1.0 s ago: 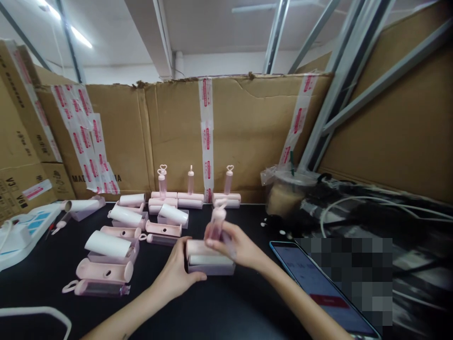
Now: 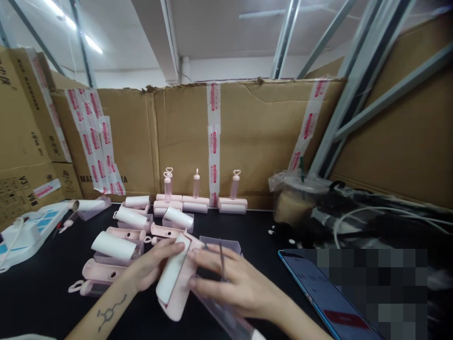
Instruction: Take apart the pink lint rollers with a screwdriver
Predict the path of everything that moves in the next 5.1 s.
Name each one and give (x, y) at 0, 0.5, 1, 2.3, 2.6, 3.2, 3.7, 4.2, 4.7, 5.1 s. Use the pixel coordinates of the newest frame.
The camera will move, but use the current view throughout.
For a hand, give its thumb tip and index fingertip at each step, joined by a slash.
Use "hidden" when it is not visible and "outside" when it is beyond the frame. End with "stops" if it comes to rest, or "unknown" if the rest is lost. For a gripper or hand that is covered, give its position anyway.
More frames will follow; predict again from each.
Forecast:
clear-handled screwdriver: (223, 269) (247, 287) (210, 311) (209, 309) (208, 311) (213, 280) (255, 249) (255, 237) (197, 278) (199, 267)
pink lint roller frame: (185, 279) (192, 294) (187, 296) (184, 297) (185, 295) (187, 312) stops
white lint paper roll: (172, 272) (177, 291) (174, 293) (171, 286) (172, 285) (170, 246) (197, 244) (193, 231) (156, 210) (168, 201)
round pink end cap: hidden hidden hidden hidden hidden (171, 288) (171, 288) (171, 288) (171, 288) (181, 267)
round pink end cap: hidden hidden hidden hidden hidden (173, 225) (204, 243) (227, 259) stops
left hand: (183, 239)/(192, 242) (189, 250)/(197, 255) (188, 247)/(185, 258) (190, 243)/(187, 250) (184, 240)/(187, 247) (177, 225)/(167, 214) (206, 245)/(204, 231) (203, 236)/(200, 213) (157, 207)/(137, 197) (154, 205)/(142, 198)
right hand: (211, 285)/(193, 283) (222, 269)/(216, 281) (193, 285)/(197, 291) (190, 279)/(194, 283) (191, 277)/(193, 283) (189, 273)/(193, 281) (229, 231)/(228, 248) (231, 222)/(234, 240) (185, 268)/(184, 266) (188, 277)/(191, 263)

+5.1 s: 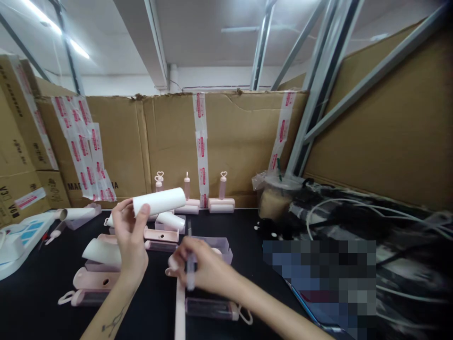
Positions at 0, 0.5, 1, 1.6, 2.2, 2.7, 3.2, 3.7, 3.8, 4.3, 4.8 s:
clear-handled screwdriver: (190, 263) (239, 237) (221, 237) (219, 259) (259, 240) (242, 255) (242, 258) (238, 258) (238, 258) (233, 262) (233, 270)
pink lint roller frame: (180, 307) (180, 307) (179, 308) (197, 240) (195, 263) (201, 285) (202, 287) (200, 286) (201, 290) (195, 286) (191, 279)
white lint paper roll: (159, 202) (212, 238) (208, 239) (211, 234) stops
left hand: (147, 206)/(135, 200) (202, 244)/(195, 234) (199, 292)/(183, 276) (167, 235)/(166, 209) (188, 270)/(190, 262) (195, 278)/(196, 281) (194, 280)/(194, 283) (194, 279)/(194, 283) (197, 286)/(194, 286) (194, 281)/(190, 282) (190, 271)/(188, 275)
right hand: (180, 273)/(183, 260) (227, 245)/(228, 230) (214, 250)/(210, 229) (204, 263)/(203, 254) (250, 226)/(233, 232) (222, 246)/(222, 262) (223, 249)/(222, 267) (223, 248)/(222, 267) (222, 250)/(221, 270) (220, 251)/(219, 272) (219, 259)/(214, 275)

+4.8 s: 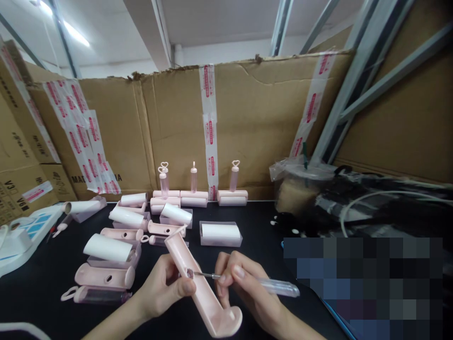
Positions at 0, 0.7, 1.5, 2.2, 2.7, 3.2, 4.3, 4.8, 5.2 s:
clear-handled screwdriver: (251, 283) (227, 288) (205, 267) (216, 275) (208, 238) (313, 242) (267, 270) (266, 271) (252, 264)
pink lint roller frame: (199, 285) (208, 258) (193, 240) (187, 243) (195, 225) hidden (204, 288) stops
translucent pink handle with heart loop: hidden (164, 290) (165, 305) (166, 324) hidden hidden hidden hidden hidden
left hand: (196, 282)/(195, 282) (203, 278)/(208, 275) (205, 269)/(202, 268) (209, 277)/(200, 282) (206, 246)/(208, 241) unknown
right hand: (233, 268)/(227, 288) (199, 268)/(207, 265) (189, 244)/(201, 244) (182, 258)/(190, 246) (186, 224)/(205, 226) (325, 227)/(252, 187) (234, 244)/(230, 273) (231, 245)/(229, 272) (225, 240)/(224, 268)

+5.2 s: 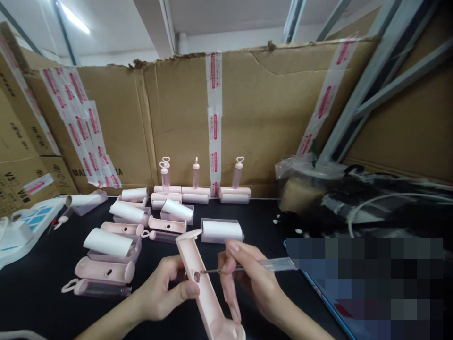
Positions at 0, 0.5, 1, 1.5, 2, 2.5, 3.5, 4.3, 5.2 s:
clear-handled screwdriver: (256, 266) (258, 265) (250, 266) (261, 273) (265, 277) (254, 273) (256, 279) (254, 275) (249, 239)
pink lint roller frame: (204, 288) (208, 294) (207, 295) (206, 290) (208, 291) (206, 293) (206, 293) (211, 243) (229, 226)
translucent pink handle with heart loop: hidden hidden hidden hidden hidden hidden hidden (183, 266) (225, 239)
left hand: (199, 284)/(198, 284) (205, 295)/(200, 293) (204, 290)/(202, 292) (198, 286)/(202, 280) (202, 288)/(204, 286) (202, 289)/(200, 292) (203, 291)/(201, 291) (193, 278)/(204, 254) (229, 247)/(236, 235)
right hand: (228, 240)/(227, 269) (225, 244)/(228, 277) (225, 240)/(227, 272) (233, 246)/(233, 279) (233, 246)/(234, 281) (226, 247)/(229, 280) (226, 251)/(229, 283) (220, 260)/(224, 256) (243, 233)/(229, 211)

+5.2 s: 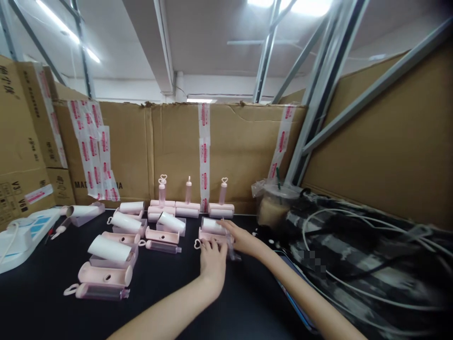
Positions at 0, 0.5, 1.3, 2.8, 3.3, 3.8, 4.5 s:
clear-handled screwdriver: (231, 247) (229, 216) (230, 231) hidden hidden (401, 275) (235, 236)
pink lint roller frame: (214, 235) (202, 226) stops
translucent pink handle with heart loop: (211, 246) (204, 233) hidden (210, 236) (210, 236) hidden hidden
pink lint roller head with white roll: (222, 211) (219, 210) (205, 210) (185, 237) (188, 239) (189, 243) (183, 235)
translucent pink handle with heart loop: (223, 192) (224, 190) (237, 228) (178, 285) (180, 285) (176, 292) (155, 274)
translucent purple roller cover: (222, 214) (219, 214) (203, 213) (184, 229) (186, 232) (190, 236) (222, 232)
left hand: (215, 253)/(221, 244) (199, 235)/(204, 228) (196, 225)/(211, 231) (174, 240)/(181, 244) (179, 244)/(184, 246) (181, 243)/(187, 252) (176, 234)/(174, 244)
right hand: (226, 242)/(215, 223) (224, 211)/(218, 203) (215, 218)/(216, 212) unknown

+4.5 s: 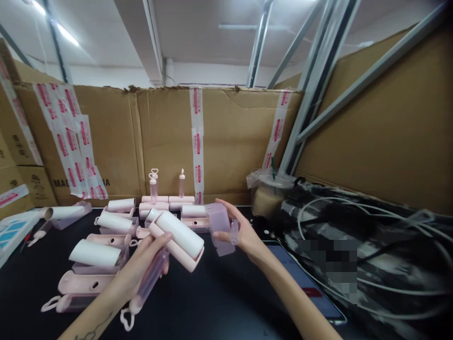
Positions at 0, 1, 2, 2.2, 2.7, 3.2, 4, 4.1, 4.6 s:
clear-handled screwdriver: (234, 231) (232, 231) (250, 237) (247, 236) (223, 275) (239, 254) (243, 264) (241, 264) (241, 268)
pink lint roller head with white roll: (177, 240) (186, 250) (223, 226) (222, 228) (186, 264) (176, 249) (182, 290) (177, 296) (186, 313)
translucent pink handle with heart loop: (145, 286) (149, 295) (184, 254) (186, 247) (199, 244) stops
translucent purple roller cover: (221, 230) (204, 237) (202, 231) stops
left hand: (170, 233)/(168, 244) (180, 240)/(176, 252) (216, 265)/(230, 259) (212, 259)/(227, 244) (170, 231)/(176, 229) (158, 227)/(164, 223) (183, 298)/(192, 260) (188, 289)/(190, 268) (192, 299)/(188, 287)
right hand: (215, 232)/(219, 201) (215, 232)/(218, 226) (225, 223)/(222, 213) (224, 224)/(220, 214) (203, 261)/(195, 232) (212, 240)/(215, 241) (212, 243)/(209, 250) (210, 248)/(212, 265) (208, 255)/(216, 287)

